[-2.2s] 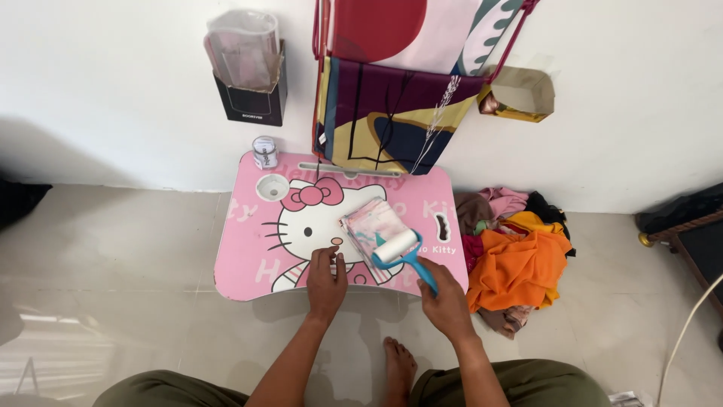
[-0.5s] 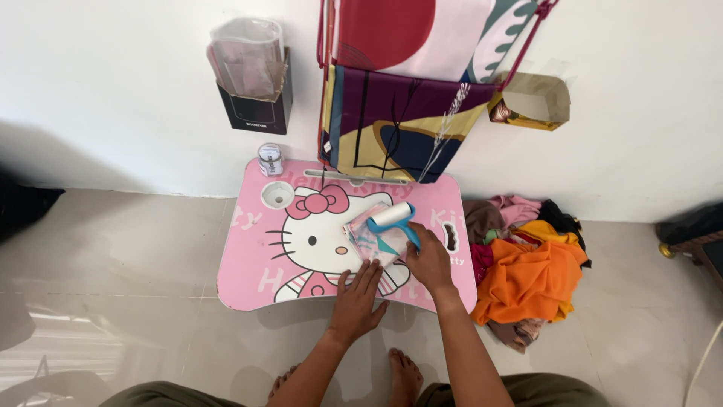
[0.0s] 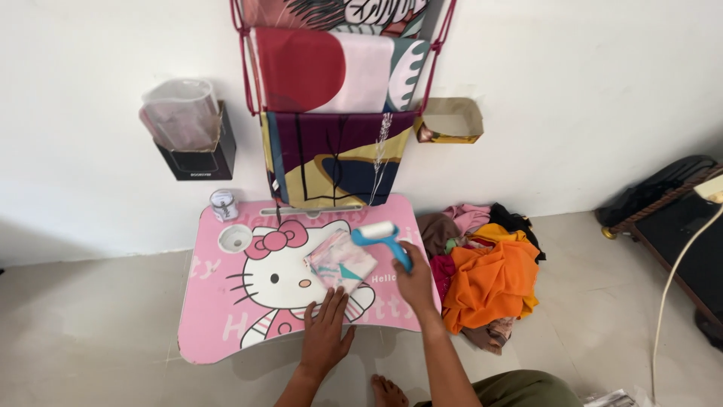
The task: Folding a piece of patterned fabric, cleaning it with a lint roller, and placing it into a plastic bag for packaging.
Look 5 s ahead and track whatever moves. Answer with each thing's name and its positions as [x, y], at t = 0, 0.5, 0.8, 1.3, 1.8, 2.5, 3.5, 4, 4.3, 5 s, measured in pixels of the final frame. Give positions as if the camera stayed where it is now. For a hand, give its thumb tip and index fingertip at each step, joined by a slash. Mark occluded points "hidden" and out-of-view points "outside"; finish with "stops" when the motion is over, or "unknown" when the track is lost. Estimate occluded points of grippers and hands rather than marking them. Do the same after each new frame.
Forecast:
blue lint roller: [385, 240] [476, 126] [457, 131] stops
clear plastic bag: hidden hidden hidden hidden hidden hidden [241, 259] [250, 280] stops
left hand: [352, 326]/[346, 294] [350, 325]/[345, 293] [351, 326]/[345, 292] [354, 330]/[346, 293] [309, 237]/[306, 222] [187, 123]/[186, 120] [224, 241]/[223, 242] [220, 270]/[220, 249] [213, 264]/[215, 233] [220, 272]/[213, 234]
right hand: [395, 262]/[399, 241] [471, 157]/[489, 135] [455, 157]/[469, 139] [492, 224]/[508, 211] [374, 220]/[368, 221] [396, 238]/[389, 229] [371, 251]/[365, 244] [373, 259]/[369, 252] stops

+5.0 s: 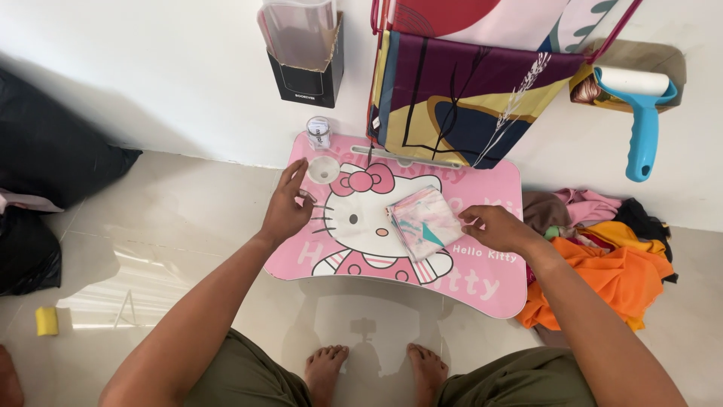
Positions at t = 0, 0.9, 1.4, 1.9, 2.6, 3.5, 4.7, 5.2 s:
small white brand label: hidden hidden hidden hidden [434, 197] [423, 195] [430, 209] [436, 217]
left hand: [306, 205]/[306, 165] [304, 141]/[302, 142] [321, 130]/[319, 129] [311, 128]/[313, 127] [415, 208]/[411, 194] [408, 197]/[419, 187] [408, 211]/[399, 196] [408, 217]/[394, 202]
right hand: [468, 231]/[463, 221] [452, 248]/[444, 224] [449, 248]/[442, 229] [451, 249]/[443, 225] [447, 191]/[446, 185] [440, 208]/[425, 200] [442, 209]/[437, 201] [443, 227]/[449, 222]

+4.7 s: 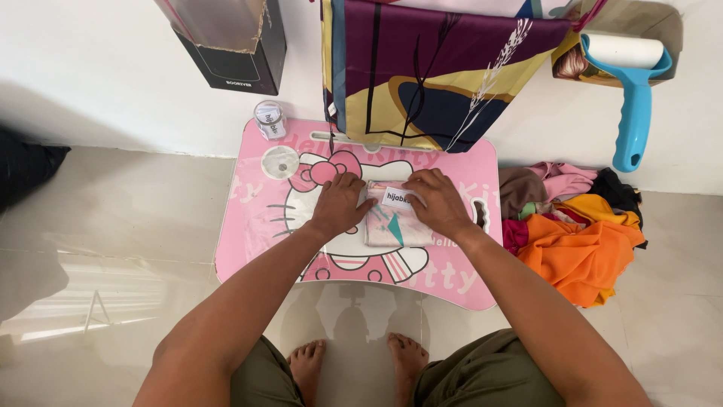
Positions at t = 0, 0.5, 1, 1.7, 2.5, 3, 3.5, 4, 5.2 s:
folded pink and teal patterned fabric: [395, 218] [390, 227] [386, 225] [387, 228] [395, 229] [392, 233] [391, 223] [379, 234] [415, 198]
clear plastic bag: [282, 226] [282, 226] [282, 226] [282, 226] [282, 226] [282, 226] [282, 226] [282, 226] [329, 197]
small white brand label: [396, 198] [403, 207] [405, 194] [397, 217] [397, 213] hidden hidden hidden hidden
left hand: [373, 201]/[363, 184] [373, 207]/[357, 192] [377, 281]/[386, 248] [351, 243]/[374, 228] [364, 245]/[385, 229] [374, 239]/[383, 228] [379, 233]/[383, 219] [371, 212]/[368, 200] [314, 201]/[286, 181]
right hand: [409, 197]/[404, 189] [412, 217]/[418, 211] [416, 203]/[416, 199] [407, 220]/[412, 206] [401, 225]/[413, 205] [390, 238]/[401, 215] [403, 242]/[391, 199] [395, 259]/[366, 211] [406, 231]/[403, 205]

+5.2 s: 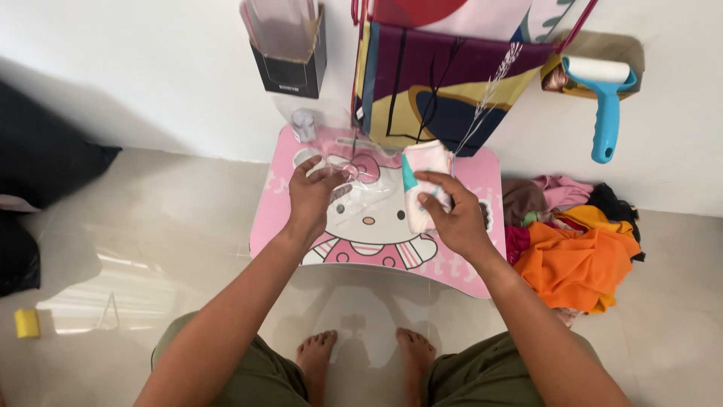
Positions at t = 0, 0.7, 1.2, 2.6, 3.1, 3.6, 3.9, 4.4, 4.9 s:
folded pink and teal patterned fabric: [427, 185] [404, 209] [402, 213] [411, 209] [399, 212] [400, 219] [407, 217] [404, 211] [399, 206]
clear plastic bag: [355, 183] [358, 168] [362, 167] [365, 163] [363, 164] [373, 172] [371, 169] [372, 171] [365, 165]
left hand: [344, 181]/[319, 168] [346, 161]/[348, 162] [344, 163]/[364, 164] [337, 162]/[365, 159] [339, 166]/[364, 171] [381, 187]/[378, 182] [382, 188]/[372, 179] [394, 198]/[387, 190] [391, 195]/[374, 173]
right hand: [421, 203]/[419, 183] [406, 214]/[398, 196] [404, 216]/[396, 197] [419, 202]/[412, 185] [408, 209]/[399, 191] [403, 219]/[408, 171] [407, 218]/[434, 166] [409, 213]/[430, 179] [412, 209]/[429, 182]

